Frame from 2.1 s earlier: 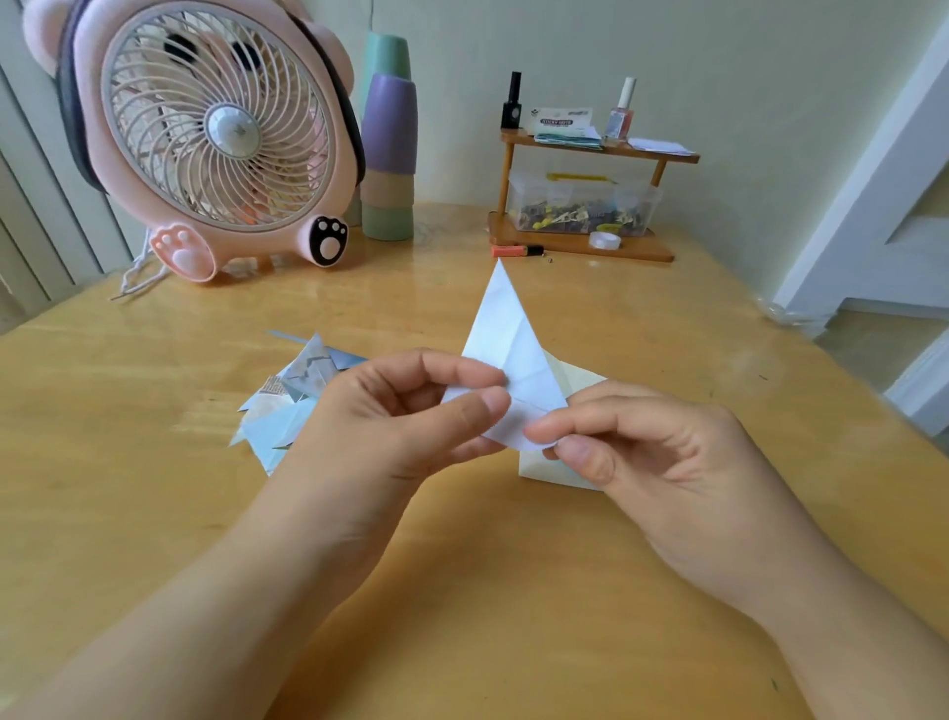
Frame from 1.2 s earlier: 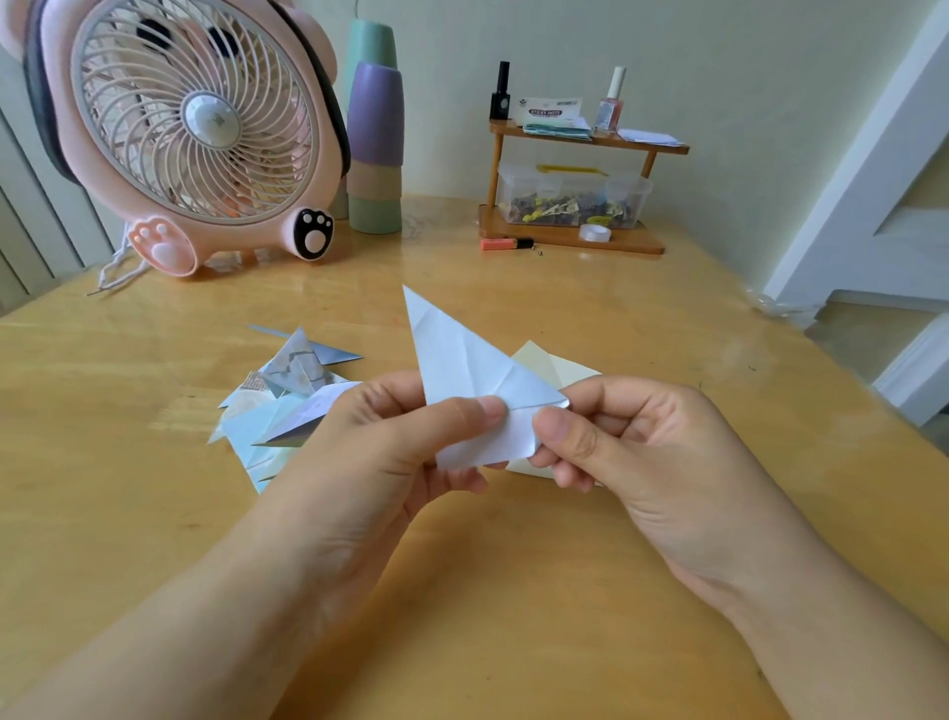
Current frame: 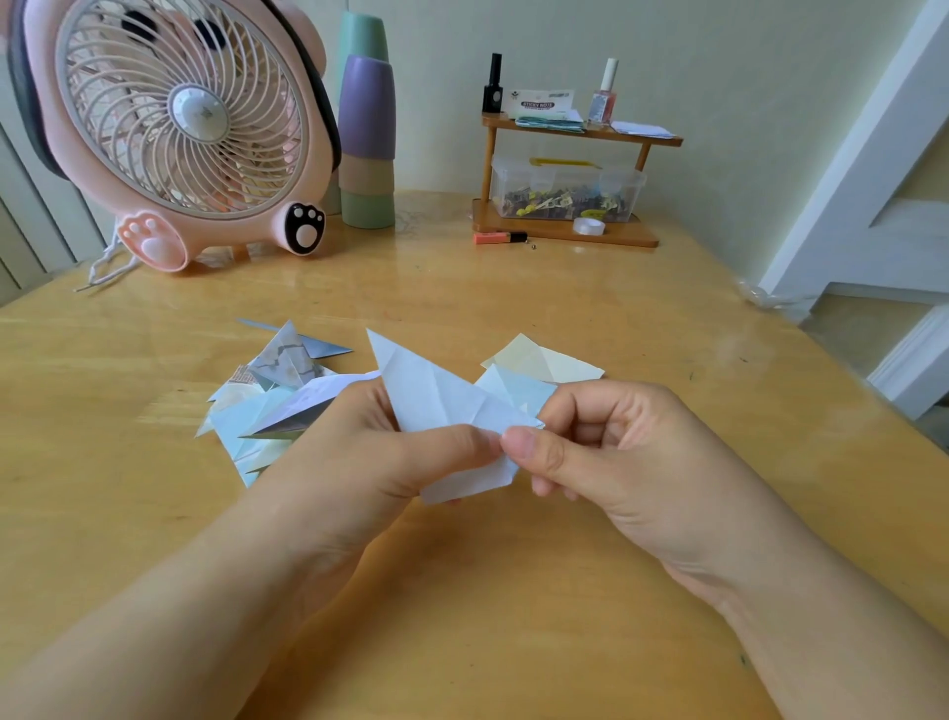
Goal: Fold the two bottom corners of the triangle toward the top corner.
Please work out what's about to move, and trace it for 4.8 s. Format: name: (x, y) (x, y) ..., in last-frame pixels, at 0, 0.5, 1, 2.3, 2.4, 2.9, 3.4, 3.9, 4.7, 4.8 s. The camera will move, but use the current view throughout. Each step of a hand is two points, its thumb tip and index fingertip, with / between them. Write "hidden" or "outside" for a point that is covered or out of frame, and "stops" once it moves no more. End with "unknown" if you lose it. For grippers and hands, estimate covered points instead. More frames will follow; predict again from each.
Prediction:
left hand: (510, 450)/(537, 437) (500, 441)/(525, 423) (500, 443)/(526, 411) (504, 440)/(535, 407) (508, 443)/(534, 407) (505, 443)/(529, 418) (506, 440)/(535, 411) (506, 446)/(533, 410) (498, 449)/(530, 423) (497, 448)/(527, 422)
right hand: (506, 448)/(532, 474) (515, 442)/(525, 472) (510, 447)/(527, 476) (516, 425)/(529, 457) (512, 424)/(539, 463) (523, 425)/(535, 459) (495, 446)/(534, 474) (515, 454)/(543, 479) (530, 422)/(529, 461) (529, 431)/(523, 458)

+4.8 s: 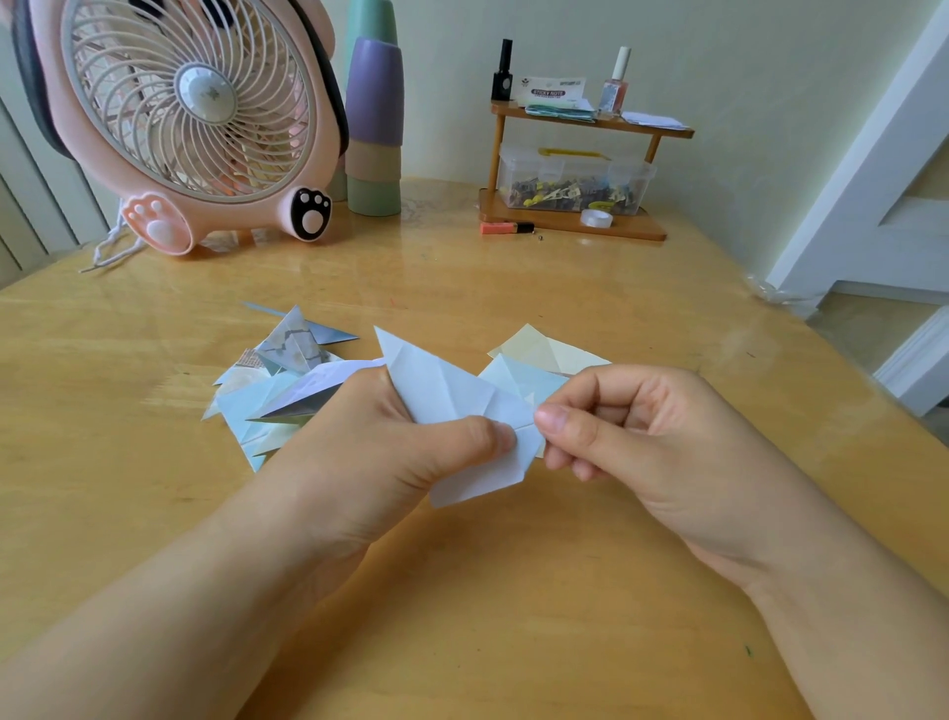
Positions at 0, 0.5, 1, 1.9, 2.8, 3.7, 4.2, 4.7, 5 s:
pale blue folded paper triangle: (460, 405) (469, 556) (501, 578) (507, 576) (505, 586) (482, 581) (464, 554) (460, 565) (465, 556)
left hand: (508, 434)/(539, 409) (478, 594)/(461, 508) (500, 657)/(495, 583) (488, 654)/(494, 582) (491, 652)/(492, 584) (517, 669)/(479, 602) (449, 578)/(410, 620) (424, 588)/(454, 573) (431, 581)/(459, 538)
right hand: (542, 417)/(534, 445) (493, 519)/(533, 540) (517, 519)/(537, 516) (517, 536)/(534, 545) (515, 586)/(531, 590) (514, 541)/(520, 532) (489, 546)/(502, 552) (474, 561)/(488, 575) (506, 540)/(526, 548)

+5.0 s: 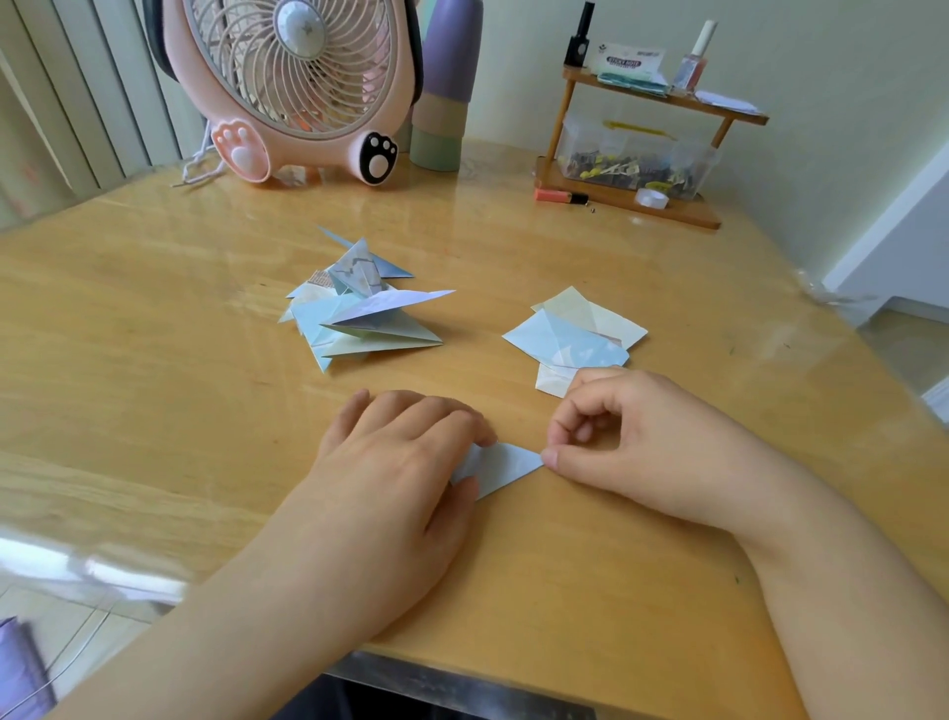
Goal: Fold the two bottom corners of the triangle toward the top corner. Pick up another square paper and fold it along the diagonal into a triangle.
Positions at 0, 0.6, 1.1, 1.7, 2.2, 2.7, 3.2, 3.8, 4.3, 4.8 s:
pale blue folded paper triangle: (495, 466) (490, 465) (506, 476) (501, 489) (485, 508) (337, 272) (361, 264) (389, 255) stops
light blue patterned square paper: (564, 341) (564, 341) (564, 341) (564, 341) (564, 341) (564, 341) (562, 341) (559, 313) (594, 230) (608, 247)
left hand: (469, 473)/(494, 447) (474, 478)/(520, 400) (543, 508)/(500, 507) (514, 529)/(490, 489) (507, 452)/(506, 451) (333, 233)/(320, 269) (447, 248)/(445, 232) (543, 341)/(581, 322) (581, 292)/(584, 244) (585, 309)/(577, 289)
right hand: (533, 459)/(551, 466) (517, 458)/(509, 441) (529, 451)/(512, 454) (530, 426)/(536, 435) (497, 453)/(511, 452) (589, 349)/(589, 342) (555, 365)/(567, 315) (573, 338)/(568, 361) (628, 319)/(623, 264) (637, 317)/(646, 264)

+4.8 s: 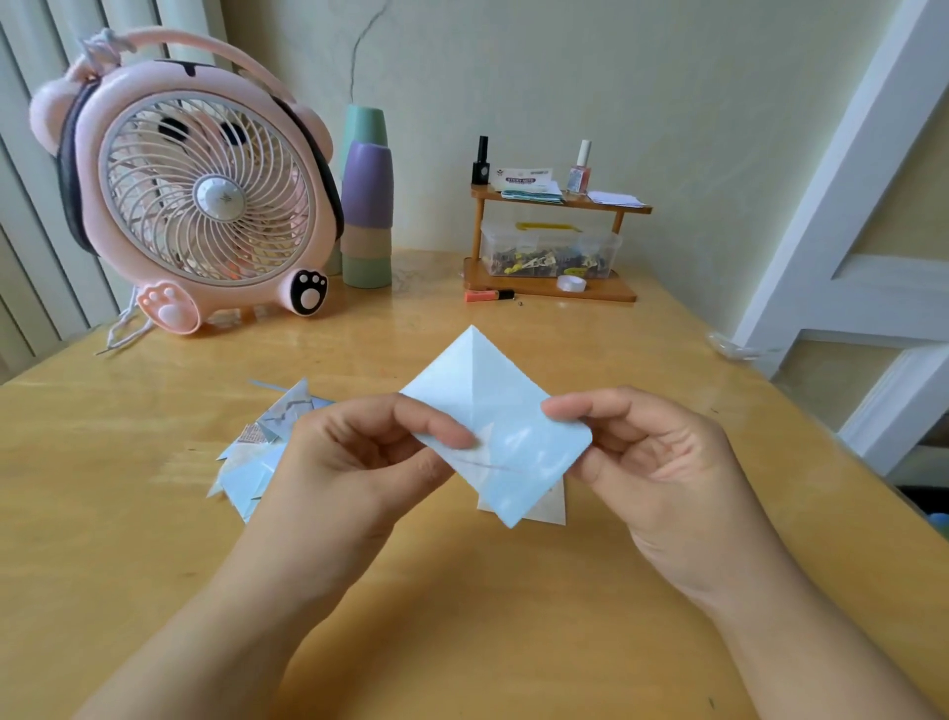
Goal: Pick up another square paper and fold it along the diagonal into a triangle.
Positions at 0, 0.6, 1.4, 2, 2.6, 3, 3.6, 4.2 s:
light blue patterned square paper: (497, 422) (529, 383) (523, 406) (537, 418) (549, 453) (572, 458) (560, 462) (562, 457)
left hand: (497, 463)/(483, 450) (492, 457)/(495, 418) (485, 441)/(482, 444) (499, 444)/(504, 411) (505, 464)/(523, 430) (510, 464)/(516, 451) (507, 461)/(518, 465) (497, 464)/(520, 459)
right hand: (550, 453)/(543, 413) (545, 454)/(517, 409) (536, 418)/(526, 444) (539, 422)/(559, 442) (526, 446)/(550, 383) (569, 424)/(558, 450) (568, 425)/(547, 444) (569, 420)/(550, 437)

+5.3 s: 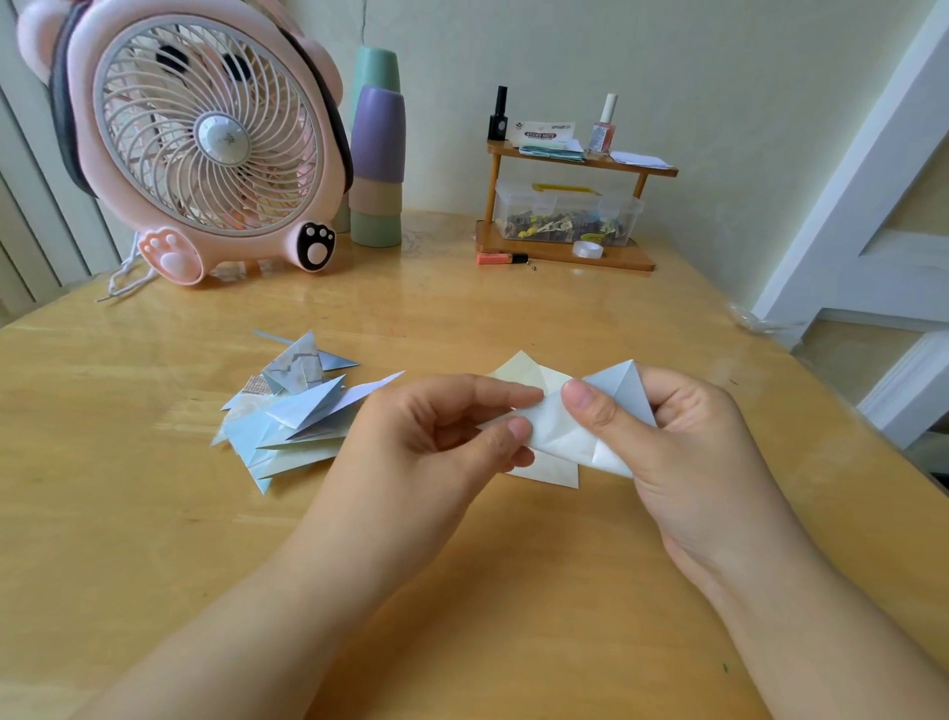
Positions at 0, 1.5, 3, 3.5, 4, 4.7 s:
light blue patterned square paper: (584, 422) (528, 535) (524, 537) (523, 546) (513, 551) (536, 542)
left hand: (528, 423)/(552, 403) (497, 666)/(494, 598) unknown
right hand: (559, 390)/(553, 413) (499, 519)/(547, 517) (511, 517)/(545, 533) (514, 521)/(545, 531) (488, 585)/(506, 604) (590, 532)/(601, 554)

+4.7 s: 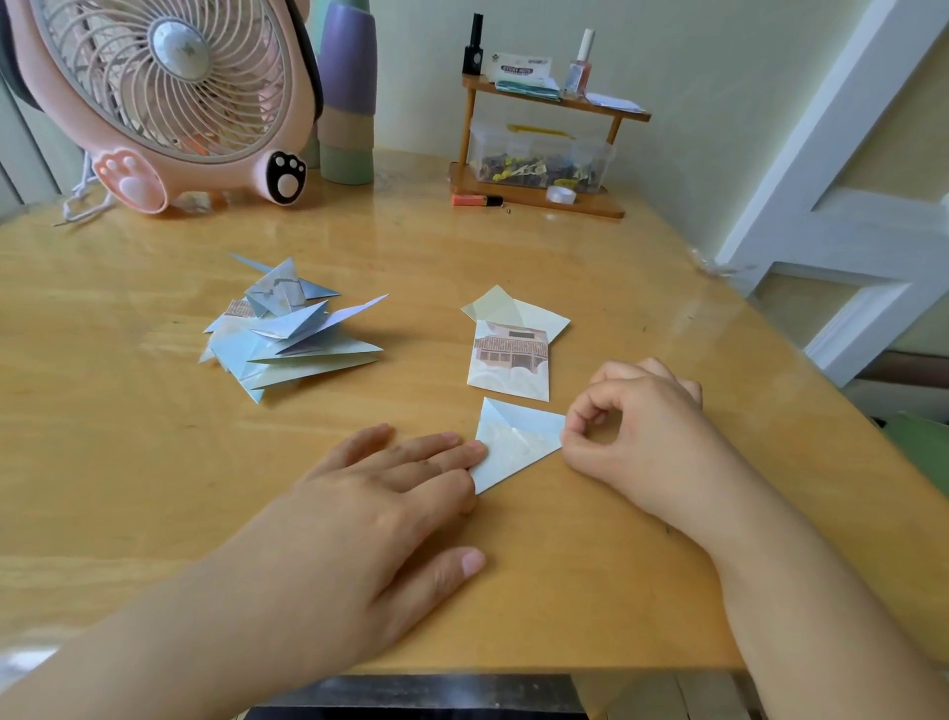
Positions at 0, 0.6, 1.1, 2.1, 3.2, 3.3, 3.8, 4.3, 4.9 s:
light blue patterned square paper: (513, 439) (503, 460) (511, 440) (516, 433) (491, 438) (484, 432) (477, 425) (488, 439) (474, 438)
left hand: (480, 539)/(463, 526) (477, 547)/(469, 507) (482, 537)/(462, 521) (473, 480)/(477, 455) (480, 436)/(463, 447) (490, 426)/(459, 447) (480, 412)/(431, 445) (479, 418)/(496, 402) (447, 429)/(481, 399)
right hand: (559, 436)/(569, 451) (457, 495)/(474, 495) (558, 434)/(564, 448) (518, 446)/(516, 435) (516, 450)/(525, 458) (516, 446)/(527, 458) (506, 437)/(536, 449) (510, 436)/(532, 449) (496, 439)/(520, 454)

